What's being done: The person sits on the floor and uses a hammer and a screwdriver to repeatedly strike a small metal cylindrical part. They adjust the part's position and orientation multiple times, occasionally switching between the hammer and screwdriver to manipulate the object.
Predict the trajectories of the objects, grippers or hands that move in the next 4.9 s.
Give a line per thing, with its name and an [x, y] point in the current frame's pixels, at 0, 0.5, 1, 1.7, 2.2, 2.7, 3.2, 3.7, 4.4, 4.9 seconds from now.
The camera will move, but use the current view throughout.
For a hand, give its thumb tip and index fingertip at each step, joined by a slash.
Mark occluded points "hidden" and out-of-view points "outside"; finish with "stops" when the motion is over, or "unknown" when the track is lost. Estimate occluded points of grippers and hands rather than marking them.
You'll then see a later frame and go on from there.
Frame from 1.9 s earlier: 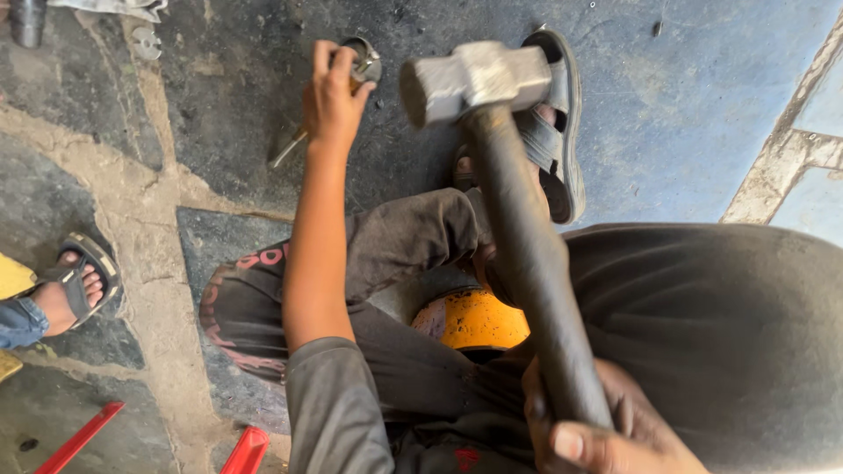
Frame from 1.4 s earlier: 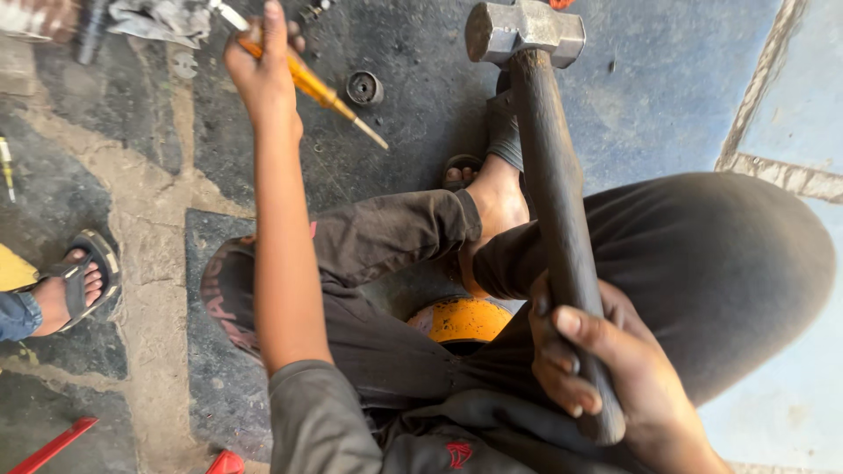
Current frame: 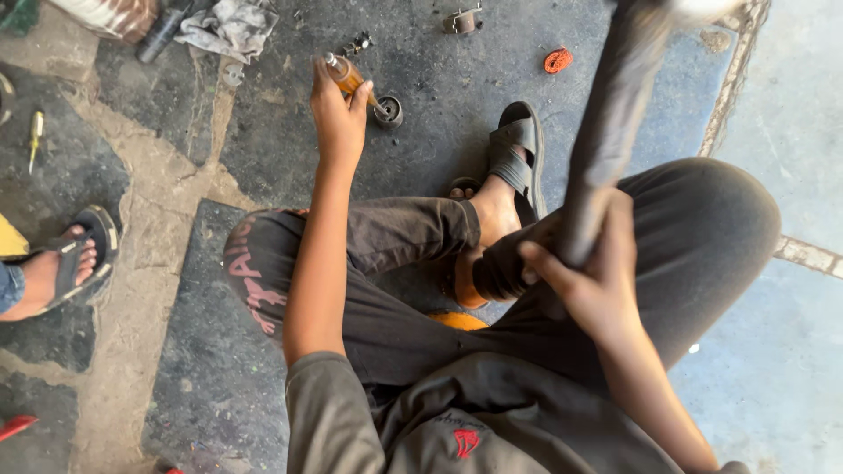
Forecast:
hammer with dark wooden handle: [610, 125] [567, 144] [500, 96] [507, 148] [496, 189] [494, 224] [454, 192] [502, 181] [504, 169] [529, 179]
orange-handled screwdriver: [357, 86] [374, 77] [383, 75] [383, 82] [333, 166] [177, 210] [292, 367] [317, 276] [382, 127] [392, 126]
left hand: [371, 82]/[343, 64] [392, 70]/[366, 51] [405, 72]/[388, 59] [404, 75]/[379, 62] [354, 165]/[346, 143] [258, 204]/[256, 184] [318, 346]/[319, 342] [361, 256]/[360, 253] [418, 104]/[415, 61] unknown
right hand: [532, 247]/[576, 211] [531, 239]/[544, 223] [480, 188]/[491, 170] [480, 270]/[495, 263] [460, 299]/[473, 287] [470, 322]/[487, 310] [459, 305]/[462, 293] [497, 266]/[512, 266] [484, 235]/[498, 241] [509, 235]/[517, 228]

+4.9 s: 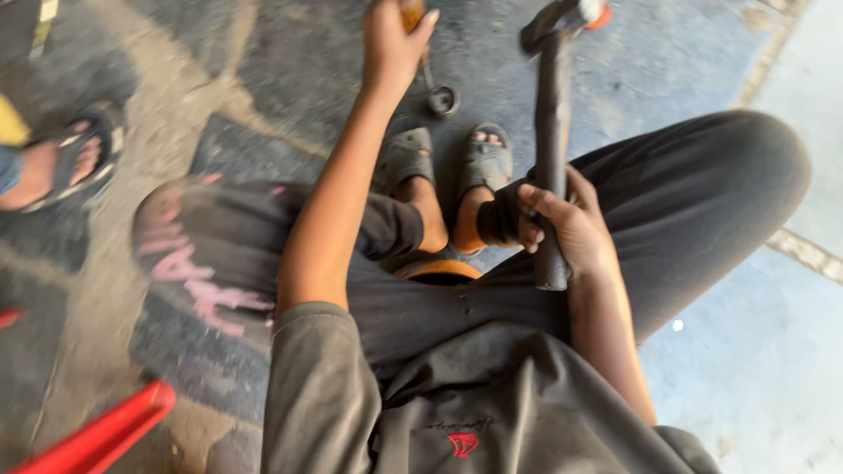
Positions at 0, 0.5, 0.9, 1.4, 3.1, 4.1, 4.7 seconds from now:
hammer with dark wooden handle: [552, 132] [578, 149] [539, 165] [535, 127] [505, 139] [561, 137] [545, 146]
orange-handled screwdriver: [418, 70] [430, 71] [439, 72] [452, 54] [431, 47] [453, 59] [466, 67]
right hand: [523, 186]/[531, 181] [573, 170]/[569, 178] [541, 176]/[542, 193] [508, 194]/[514, 188] [468, 181]/[480, 185] [529, 187]/[543, 198] [519, 193]/[528, 201]

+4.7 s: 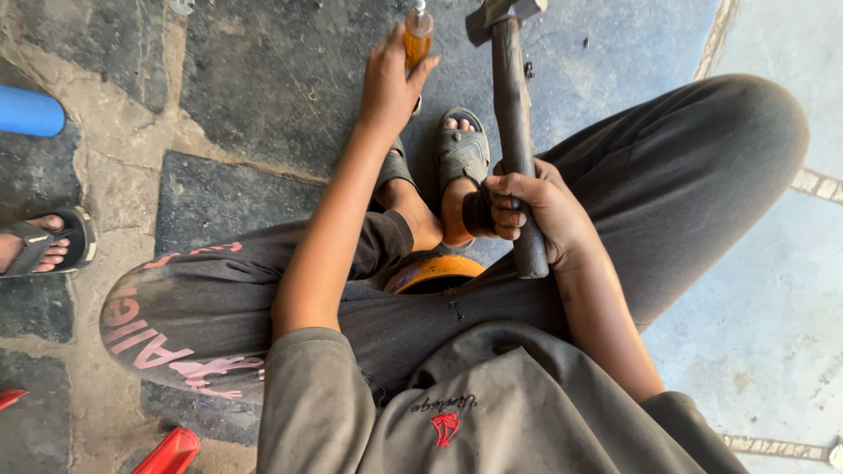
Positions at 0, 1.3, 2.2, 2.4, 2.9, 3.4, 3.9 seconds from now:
hammer with dark wooden handle: [515, 125] [582, 92] [694, 119] [732, 149] [646, 107] [597, 109] [564, 102]
orange-handled screwdriver: [418, 49] [404, 92] [391, 113] [406, 118] [397, 14] [383, 82] [397, 75]
left hand: [434, 56]/[414, 34] [419, 98]/[408, 80] [424, 126]/[398, 104] [433, 121]/[409, 107] [424, 27]/[402, 30] [407, 82]/[389, 78] [417, 78]/[405, 75]
right hand: [496, 179]/[508, 186] [544, 180]/[564, 191] [623, 199]/[640, 197] [651, 214]/[666, 214] [599, 176]/[614, 180] [573, 175]/[586, 184] [529, 177]/[545, 176]

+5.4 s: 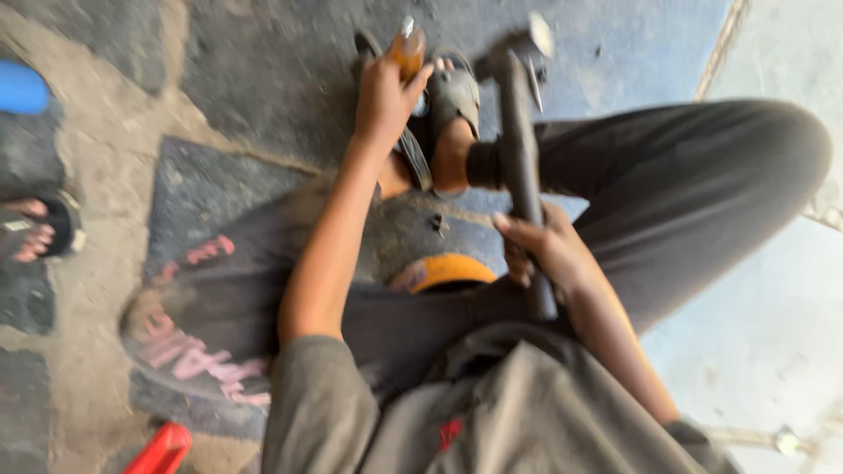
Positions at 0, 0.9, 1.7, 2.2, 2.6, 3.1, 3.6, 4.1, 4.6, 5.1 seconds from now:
hammer with dark wooden handle: [520, 158] [504, 137] [617, 109] [558, 155] [803, 86] [544, 123] [597, 87] [533, 99] [491, 150] [534, 152]
orange-handled screwdriver: [408, 63] [416, 67] [420, 70] [425, 72] [435, 61] [407, 49] [416, 59] [377, 39] [406, 64] [420, 60]
left hand: [437, 69]/[426, 59] [431, 65]/[417, 47] [437, 75]/[428, 58] [442, 77]/[433, 59] [451, 70]/[438, 58] [432, 58]/[419, 50] [435, 63]/[423, 46] [410, 49]/[397, 54] [431, 74]/[416, 47] [438, 64]/[428, 48]
right hand: [499, 219]/[516, 226] [494, 197]/[512, 200] [581, 196]/[576, 170] [518, 249]/[531, 244] [568, 184]/[597, 178] [515, 198]/[529, 197] [557, 186]/[566, 175] [516, 198]/[526, 191] [483, 210]/[489, 195] [522, 186]/[530, 189]

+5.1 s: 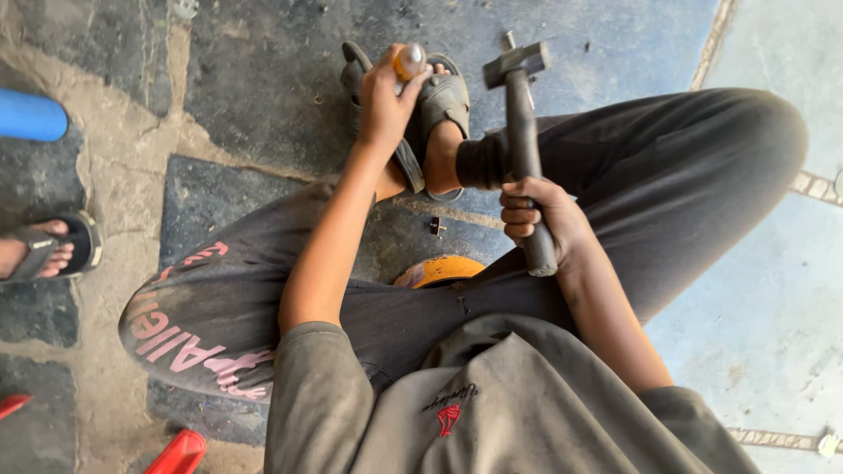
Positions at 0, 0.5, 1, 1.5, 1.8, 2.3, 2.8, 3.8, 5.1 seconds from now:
hammer with dark wooden handle: [524, 151] [501, 153] [497, 152] [522, 97] [494, 89] [492, 155] [492, 95] [554, 31] [548, 102]
orange-handled screwdriver: [408, 70] [378, 54] [361, 56] [397, 62] [378, 62] [359, 54] [387, 59] [409, 42] [476, 135]
left hand: [426, 72]/[415, 58] [389, 58]/[382, 46] [388, 63]/[381, 55] [434, 70]/[422, 47] [429, 59]/[418, 40] [425, 54]/[411, 27] [444, 54]/[426, 27] [441, 49]/[432, 33] [452, 132]/[457, 109]
right hand: [513, 186]/[523, 188] [493, 200]/[502, 196] [486, 197]/[494, 195] [502, 190]/[512, 178] [481, 179]/[491, 174] [487, 206]/[489, 198] [504, 160]/[513, 123] [502, 137]/[520, 119] [516, 163]/[527, 163]

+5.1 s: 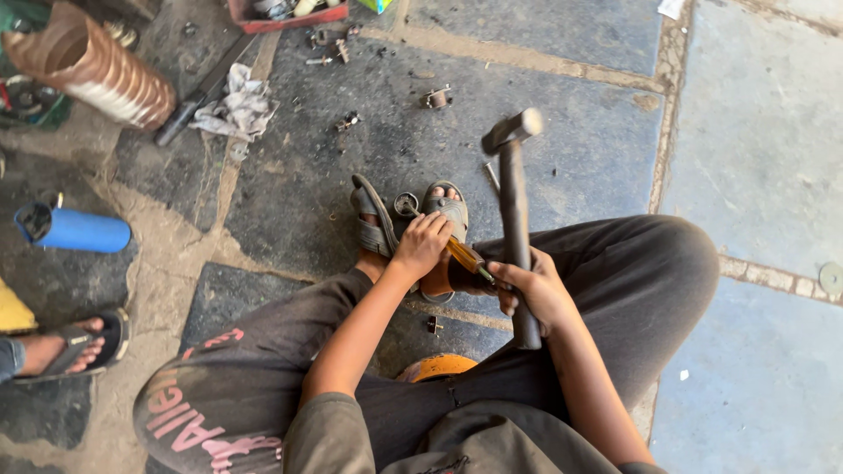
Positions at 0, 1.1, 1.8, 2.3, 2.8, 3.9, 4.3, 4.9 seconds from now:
hammer with dark wooden handle: [515, 217] [482, 202] [456, 186] [448, 183] stops
orange-handled screwdriver: [450, 245] [431, 235] [431, 235] [431, 235] hidden [381, 206] [305, 191] [512, 222]
left hand: [446, 242]/[449, 223] [428, 215]/[438, 178] [589, 323]/[587, 300] [407, 297]/[470, 295] [372, 281]/[434, 286] [400, 279]/[401, 201] [335, 208]/[308, 150] [481, 358]/[476, 329]
right hand: [494, 267]/[505, 267] [485, 170]/[473, 198] [474, 172]/[475, 175] [418, 389]/[396, 309] [403, 278]/[424, 261] [376, 222]/[367, 195] [367, 206]/[347, 185] [484, 222]/[468, 215]

